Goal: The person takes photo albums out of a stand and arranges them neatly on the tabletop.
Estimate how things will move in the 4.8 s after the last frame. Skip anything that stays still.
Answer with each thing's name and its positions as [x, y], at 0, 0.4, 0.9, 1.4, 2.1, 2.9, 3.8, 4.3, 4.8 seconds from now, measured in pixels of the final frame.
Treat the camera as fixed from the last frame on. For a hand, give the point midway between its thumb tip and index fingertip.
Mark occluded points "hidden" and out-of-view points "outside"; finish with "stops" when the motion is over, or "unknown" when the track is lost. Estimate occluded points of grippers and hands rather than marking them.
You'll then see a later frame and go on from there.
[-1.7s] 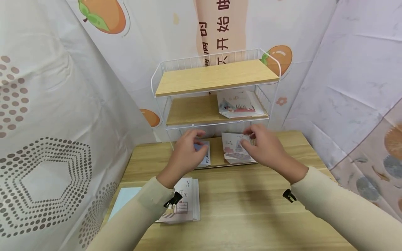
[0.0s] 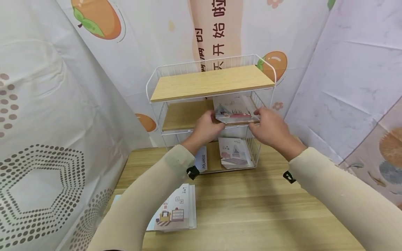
white photo album with blue tent picture: [235, 109] [235, 109] [236, 111] [236, 113] [238, 119] [240, 127] [236, 136] [233, 142] [227, 151]
left hand: [218, 117] [219, 117] [219, 120] [218, 123] [221, 123] [226, 133] [219, 143] [215, 151] [209, 160]
right hand: [253, 118] [254, 120] [257, 121] [261, 122] [259, 124] [258, 136] [253, 147] [250, 153] [244, 163]

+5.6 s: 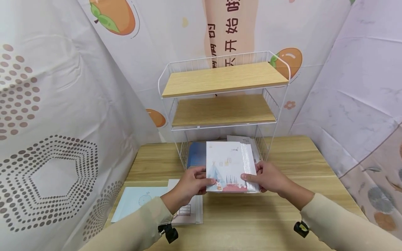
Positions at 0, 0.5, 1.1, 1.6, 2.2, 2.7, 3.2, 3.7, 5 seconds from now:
white photo album with blue tent picture: [231, 167] [226, 177] [225, 186] [222, 193] [217, 198] stops
left hand: [213, 176] [209, 186] [207, 196] [205, 204] [200, 209] [199, 210] stops
right hand: [248, 179] [241, 190] [239, 198] [236, 205] [232, 209] [231, 210] [231, 209] [231, 209] [232, 206]

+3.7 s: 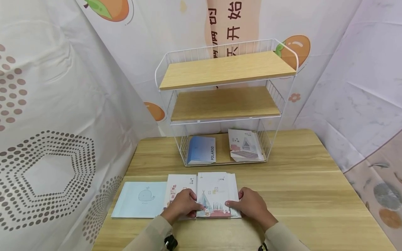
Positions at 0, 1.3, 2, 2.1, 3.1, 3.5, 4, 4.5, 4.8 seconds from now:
left hand: [198, 208] [197, 205] [195, 186] [195, 181] [194, 158] stops
right hand: [232, 205] [233, 202] [226, 188] [225, 185] [215, 162] [214, 158] stops

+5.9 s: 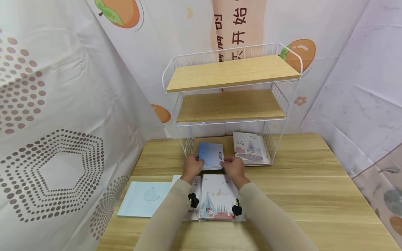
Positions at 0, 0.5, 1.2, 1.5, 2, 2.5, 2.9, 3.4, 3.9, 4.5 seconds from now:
blue Polaroid photo album: [211, 155] [212, 155] [216, 158] [219, 160] [225, 164] [232, 170] [239, 175] [249, 184] [259, 191] [262, 196]
left hand: [199, 159] [200, 160] [203, 163] [206, 166] [212, 171] [219, 177] [225, 183] [236, 193] [245, 200] [249, 205]
right hand: [221, 162] [222, 164] [227, 167] [230, 169] [236, 175] [244, 179] [252, 186] [264, 197] [274, 204] [278, 209]

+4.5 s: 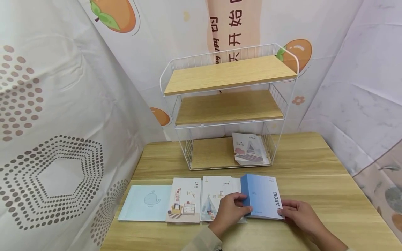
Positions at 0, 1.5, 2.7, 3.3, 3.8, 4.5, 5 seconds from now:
left hand: [250, 206] [252, 208] [253, 213] [251, 211] [250, 204] [243, 182] [239, 173]
right hand: [279, 210] [280, 210] [282, 214] [286, 208] [281, 199] [274, 180] [270, 170]

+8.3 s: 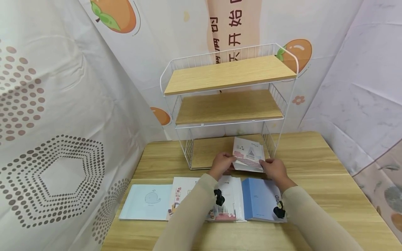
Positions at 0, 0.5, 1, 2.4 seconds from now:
white photo album with striped rug picture: [249, 154] [249, 155] [249, 156] [261, 167]
left hand: [235, 159] [235, 161] [235, 165] [248, 179]
right hand: [264, 162] [264, 163] [265, 164] [280, 175]

